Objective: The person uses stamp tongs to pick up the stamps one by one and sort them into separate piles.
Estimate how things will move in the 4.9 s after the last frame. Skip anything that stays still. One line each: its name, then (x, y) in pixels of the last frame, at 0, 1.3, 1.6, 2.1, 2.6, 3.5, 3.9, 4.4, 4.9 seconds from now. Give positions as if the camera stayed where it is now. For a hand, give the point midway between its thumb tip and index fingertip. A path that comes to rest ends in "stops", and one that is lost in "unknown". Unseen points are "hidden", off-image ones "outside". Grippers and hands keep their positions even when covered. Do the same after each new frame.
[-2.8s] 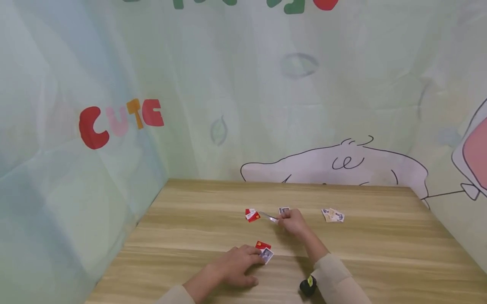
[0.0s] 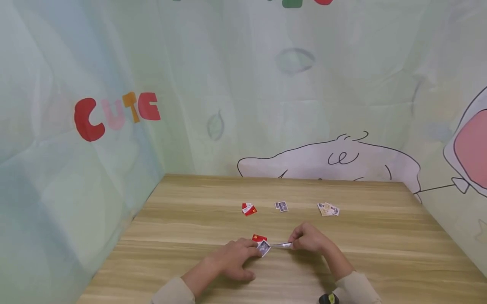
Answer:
metal stamp tongs: (281, 246) (295, 239) (298, 234) (301, 225) (300, 219) (299, 214) (299, 219) (299, 224) (293, 226)
purple stamp with white border: (263, 248) (276, 235) (280, 229) (285, 219) (283, 211) stops
left hand: (250, 263) (249, 252) stops
right hand: (281, 244) (294, 241) (298, 236) (301, 229) (298, 222) (297, 218) (297, 224) (296, 228) (292, 230)

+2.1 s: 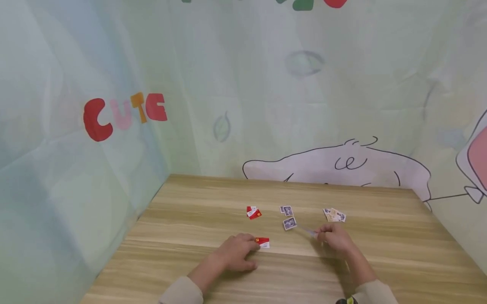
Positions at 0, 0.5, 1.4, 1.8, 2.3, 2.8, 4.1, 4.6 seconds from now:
metal stamp tongs: (307, 231) (305, 224) (305, 219) (304, 224) (304, 229) (299, 231) (283, 242) (279, 245)
purple stamp with white border: (290, 224) (289, 216) stops
right hand: (307, 235) (304, 227) (302, 223) (303, 229) (301, 233) (298, 235) (283, 243) (280, 246)

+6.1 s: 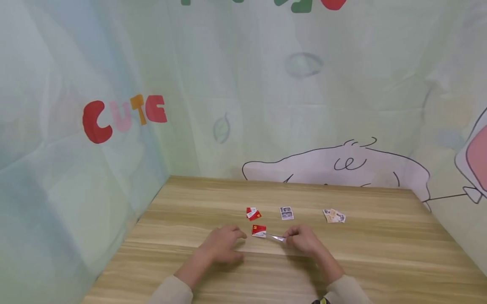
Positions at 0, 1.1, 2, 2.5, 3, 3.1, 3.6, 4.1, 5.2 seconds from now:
metal stamp tongs: (276, 238) (265, 226) (268, 223) (275, 227) (289, 232) (290, 233) (297, 241) (308, 244) (334, 247)
red and white stamp: (259, 231) (252, 218) stops
left hand: (237, 244) (223, 235) (224, 235) (226, 236) (228, 241) (229, 242) (231, 247) (241, 249) (261, 252)
right hand: (276, 239) (264, 227) (266, 227) (274, 232) (287, 239) (289, 240) (294, 247) (304, 252) (331, 257)

